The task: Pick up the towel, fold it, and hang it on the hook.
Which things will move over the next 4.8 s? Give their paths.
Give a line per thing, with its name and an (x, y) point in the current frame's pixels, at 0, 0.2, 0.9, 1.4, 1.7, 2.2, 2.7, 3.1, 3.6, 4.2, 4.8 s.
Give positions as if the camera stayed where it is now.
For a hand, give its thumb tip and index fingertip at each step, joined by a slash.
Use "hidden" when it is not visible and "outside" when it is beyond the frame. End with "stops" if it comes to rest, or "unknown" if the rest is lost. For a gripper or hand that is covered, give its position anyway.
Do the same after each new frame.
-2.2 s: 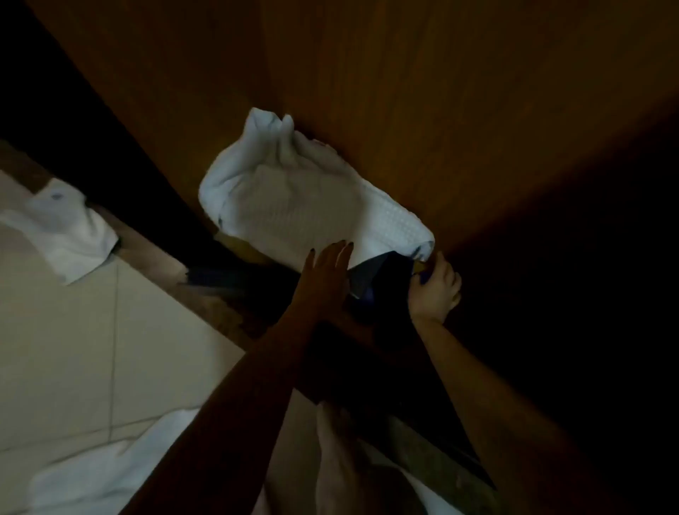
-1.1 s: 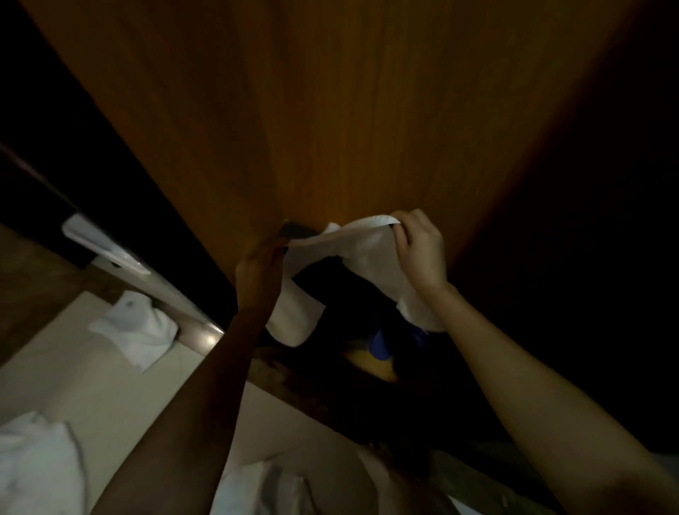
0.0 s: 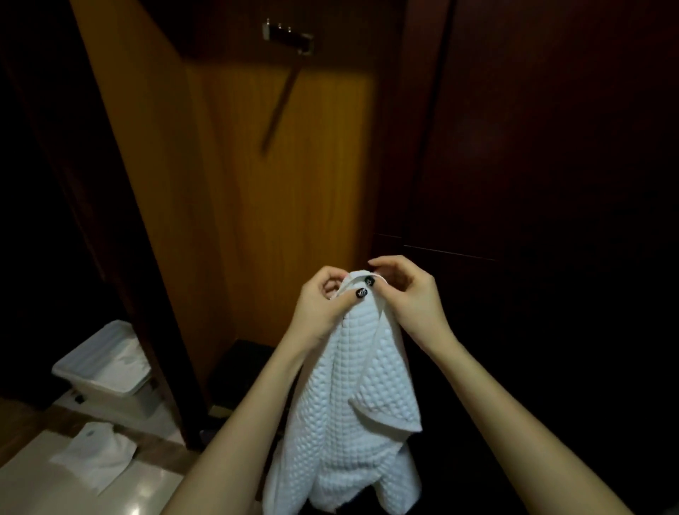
white textured towel: (350, 398) (385, 398) (399, 408) (342, 492) (376, 508) (382, 424) (363, 437) (363, 443) (342, 407) (356, 381) (362, 463)
left hand: (363, 291)/(354, 283) (394, 274)/(381, 270) (345, 297)/(336, 290) (396, 326)/(388, 319) (418, 293)/(399, 298) (343, 245)/(329, 257) (337, 292)/(358, 288) (390, 325)/(396, 290) (383, 284)/(374, 289) (379, 285)/(371, 272) (379, 300)/(383, 295)
right hand: (370, 280)/(368, 265) (438, 316)/(438, 295) (472, 249)/(474, 255) (396, 301)/(414, 300) (423, 381)/(414, 363) (465, 398)/(476, 417) (444, 313)/(433, 300) (412, 304)/(414, 290) (403, 321)/(422, 281) (406, 350)/(404, 333) (386, 320)/(396, 331)

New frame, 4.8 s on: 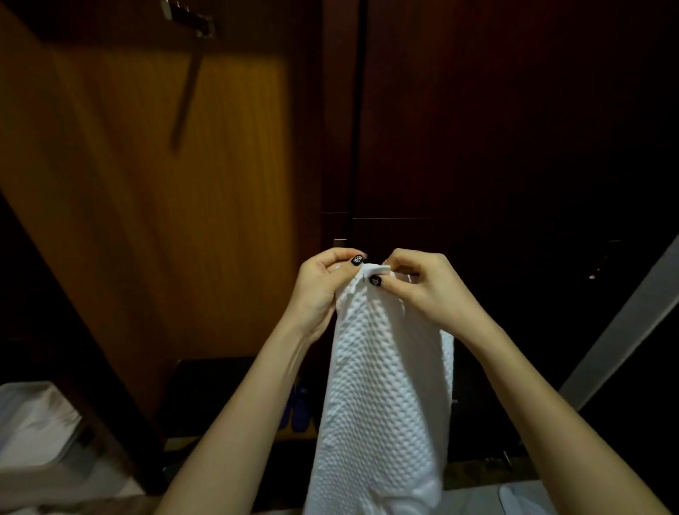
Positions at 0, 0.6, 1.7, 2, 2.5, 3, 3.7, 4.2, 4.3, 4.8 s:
white textured towel: (384, 398) (354, 393) (321, 382) (357, 382) (354, 384) (338, 377) (350, 383) (339, 372) (338, 371) (365, 342)
left hand: (361, 262)/(365, 256) (345, 272)/(345, 273) (265, 253)/(254, 251) (286, 282)/(283, 277) (337, 272)/(335, 272) (336, 261)/(333, 248) (338, 261)/(338, 242) (324, 250)/(319, 241) (313, 257)/(328, 254) (323, 255)/(331, 241)
right hand: (374, 276)/(384, 284) (366, 278)/(377, 287) (401, 259)/(410, 272) (414, 261)/(416, 254) (378, 292)/(371, 286) (351, 270)/(357, 267) (340, 258)/(348, 256) (380, 273)/(398, 271) (375, 262)/(392, 263) (368, 200)/(370, 181)

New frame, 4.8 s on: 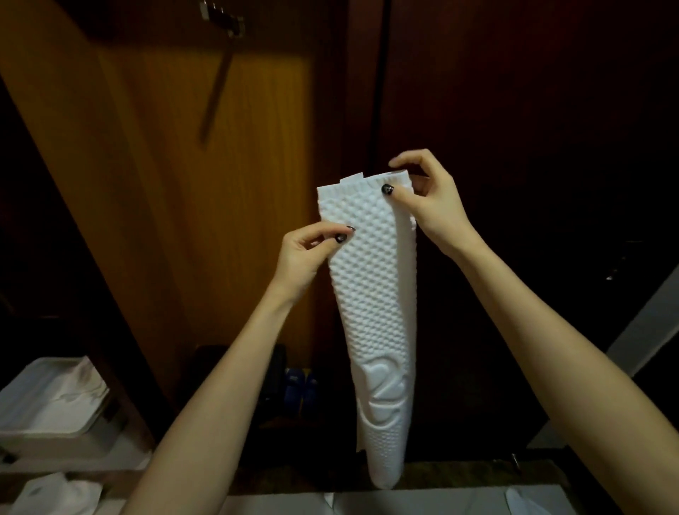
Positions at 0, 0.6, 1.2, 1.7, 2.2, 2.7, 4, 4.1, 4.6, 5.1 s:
white textured towel: (377, 319) (371, 293) (374, 294) (374, 335) (347, 346) (372, 350) (412, 260) (398, 269) (290, 260) (202, 111)
left hand: (340, 238)/(348, 225) (372, 164)/(378, 153) (348, 240)/(333, 213) (359, 278)/(350, 270) (345, 276)/(348, 263) (364, 249)/(359, 240) (328, 305)/(288, 313) (315, 305)/(273, 304) (181, 274)/(164, 254) (75, 115)/(51, 88)
right hand: (384, 187)/(386, 168) (386, 275)/(383, 247) (388, 240)/(387, 218) (400, 232)/(407, 201) (395, 257)/(397, 227) (406, 263)/(410, 229) (482, 233)/(507, 207) (470, 242)/(494, 216) (378, 233)/(400, 212) (307, 99)/(319, 79)

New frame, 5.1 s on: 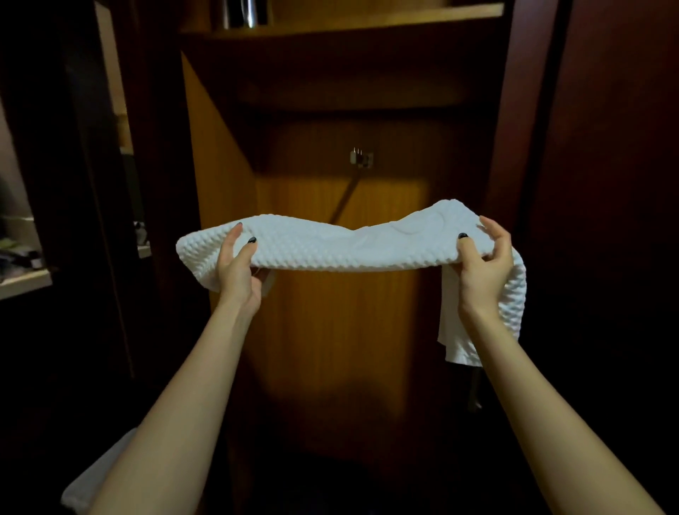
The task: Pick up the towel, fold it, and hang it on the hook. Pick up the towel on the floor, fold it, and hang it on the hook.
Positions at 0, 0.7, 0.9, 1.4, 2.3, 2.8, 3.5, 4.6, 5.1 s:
white textured towel: (361, 247) (356, 120) (353, 129) (359, 153) (366, 209) (366, 209) (364, 248) stops
left hand: (256, 246)/(244, 225) (278, 118)/(265, 107) (282, 125)/(271, 114) (295, 157)/(287, 148) (351, 212)/(354, 193) (342, 222)/(349, 200) (344, 283)/(356, 265) outside outside
right hand: (463, 238)/(476, 220) (424, 115)/(432, 109) (412, 121)/(419, 117) (404, 155)/(411, 152) (376, 210)/(371, 190) (381, 231)/(375, 210) (365, 288)/(363, 267) outside outside

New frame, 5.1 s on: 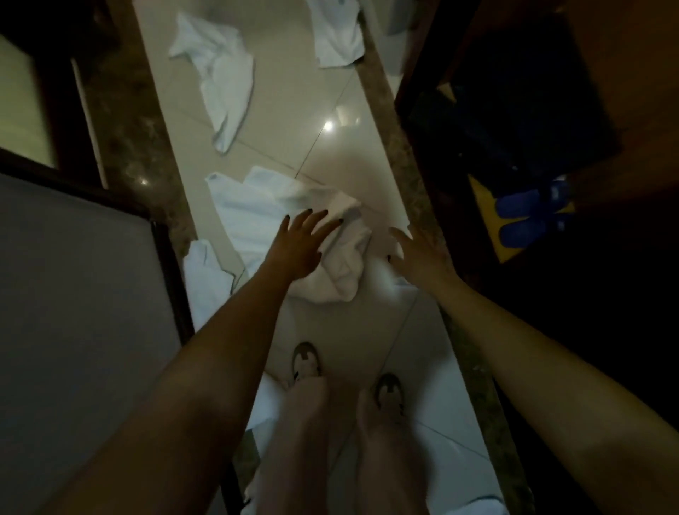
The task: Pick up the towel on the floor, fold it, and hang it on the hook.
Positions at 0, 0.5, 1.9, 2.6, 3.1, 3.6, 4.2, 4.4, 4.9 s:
white textured towel: (292, 231) (292, 231) (354, 285) (586, 250) outside hidden hidden hidden hidden
left hand: (321, 250)/(335, 214) (334, 301)/(340, 281) (224, 278)/(220, 277) unknown
right hand: (388, 253)/(392, 225) (370, 289)/(363, 279) (455, 252)/(455, 237) unknown

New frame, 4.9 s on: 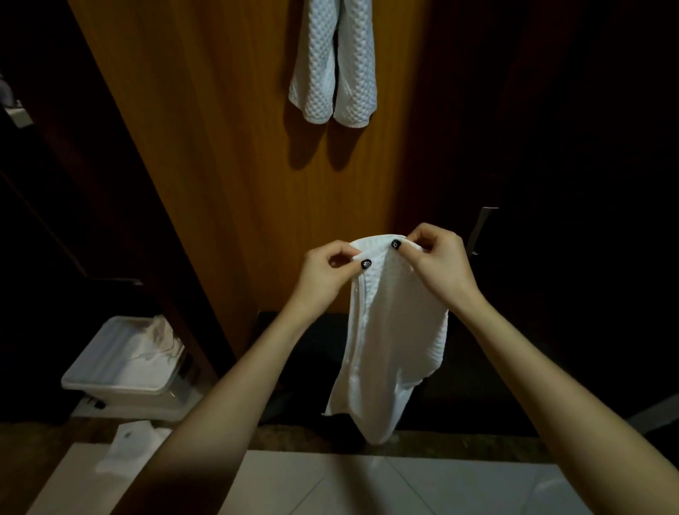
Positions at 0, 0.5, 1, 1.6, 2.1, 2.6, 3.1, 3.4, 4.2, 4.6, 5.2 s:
white textured towel: (387, 334) (379, 327) (371, 350) (395, 332) (397, 361) (384, 344) (364, 344) (366, 350) (368, 311) (385, 303) (399, 302)
left hand: (365, 263)/(364, 259) (379, 228)/(381, 225) (360, 233)/(362, 228) (346, 221)/(348, 215) (339, 235)/(342, 232) (378, 244)/(376, 241) (383, 233)/(385, 221) (381, 238)/(383, 210) (364, 188)/(371, 176) (351, 183)/(373, 145) (395, 181)/(407, 150)
right hand: (398, 241)/(404, 254) (419, 243)/(433, 258) (423, 304)/(440, 308) (489, 284)/(506, 300) (486, 250)/(499, 268) (431, 256)/(425, 255) (393, 239)/(398, 238) (389, 228)/(396, 227) (425, 207)/(445, 202) (427, 162)/(431, 132) (461, 136)/(457, 92)

